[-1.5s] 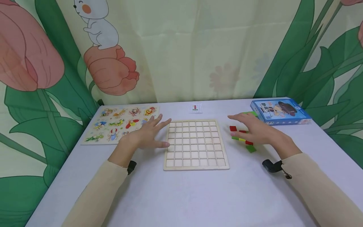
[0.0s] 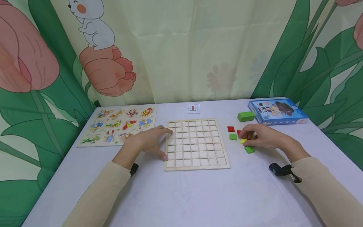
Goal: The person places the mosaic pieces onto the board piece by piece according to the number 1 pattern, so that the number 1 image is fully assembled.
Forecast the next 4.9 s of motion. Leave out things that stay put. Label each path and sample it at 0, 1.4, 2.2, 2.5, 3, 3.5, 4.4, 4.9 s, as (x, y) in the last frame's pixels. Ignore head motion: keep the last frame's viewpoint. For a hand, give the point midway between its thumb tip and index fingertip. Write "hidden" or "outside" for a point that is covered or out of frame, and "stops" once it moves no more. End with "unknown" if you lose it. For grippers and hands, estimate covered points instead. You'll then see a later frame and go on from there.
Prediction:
yellow mosaic tile: (243, 141) (220, 118) (202, 114) (197, 115) (190, 122) (186, 125) (185, 129) (185, 130)
right hand: (243, 142) (223, 122) (205, 116) (199, 117) (192, 122) (187, 125) (187, 129) (187, 131)

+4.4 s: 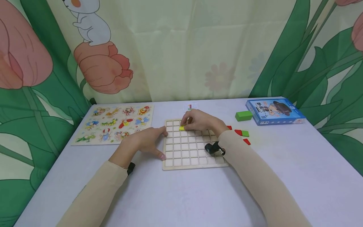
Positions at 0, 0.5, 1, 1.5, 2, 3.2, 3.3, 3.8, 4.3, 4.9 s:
red square mosaic tile: (229, 127) (229, 127) (229, 127) (229, 127) (229, 127) (229, 127) (229, 127) (229, 127) (229, 128) (231, 117)
left hand: (168, 148) (168, 148) (168, 148) (168, 148) (168, 148) (173, 140) (172, 140) (169, 144) stops
right hand: (184, 128) (185, 130) (190, 126) (207, 124) (223, 126) (232, 123) (233, 124) (231, 127) (231, 128) (234, 118)

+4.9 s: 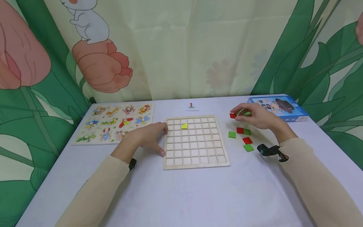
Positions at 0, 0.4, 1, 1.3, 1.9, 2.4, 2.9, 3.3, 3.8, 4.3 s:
red square mosaic tile: (233, 115) (229, 110) (221, 108) (213, 110) (199, 112) (193, 122) (192, 126) stops
right hand: (236, 117) (232, 111) (223, 109) (215, 112) (201, 114) (196, 122) (194, 126) (193, 125) (192, 123) (186, 125)

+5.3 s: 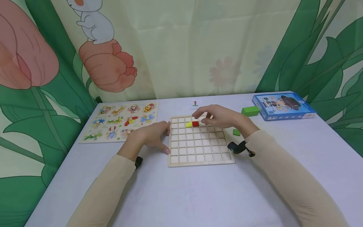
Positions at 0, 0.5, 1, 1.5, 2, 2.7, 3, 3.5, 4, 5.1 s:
red square mosaic tile: (252, 138) (252, 138) (252, 138) (252, 138) (252, 138) (252, 138) (252, 138) (254, 139) (255, 135) (233, 118)
right hand: (200, 120) (214, 121) (226, 120) (234, 125) (243, 127) (250, 133) (253, 137) (256, 140) (256, 135) (236, 119)

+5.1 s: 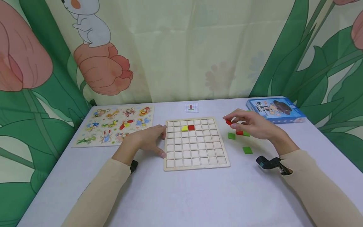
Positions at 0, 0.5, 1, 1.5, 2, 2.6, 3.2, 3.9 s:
red square mosaic tile: (229, 122) (220, 122) (209, 123) (198, 125) (193, 129) (192, 132) stops
right hand: (231, 123) (221, 124) (209, 124) (200, 126) (195, 130) (193, 132) (194, 131) (205, 129)

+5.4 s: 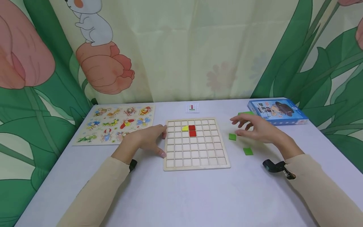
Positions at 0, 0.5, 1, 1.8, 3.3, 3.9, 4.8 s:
red square mosaic tile: (241, 132) (241, 132) (240, 132) (240, 129) (212, 117) (201, 121) (195, 135)
right hand: (236, 128) (241, 129) (240, 133) (241, 130) (214, 118) (203, 123) (196, 137)

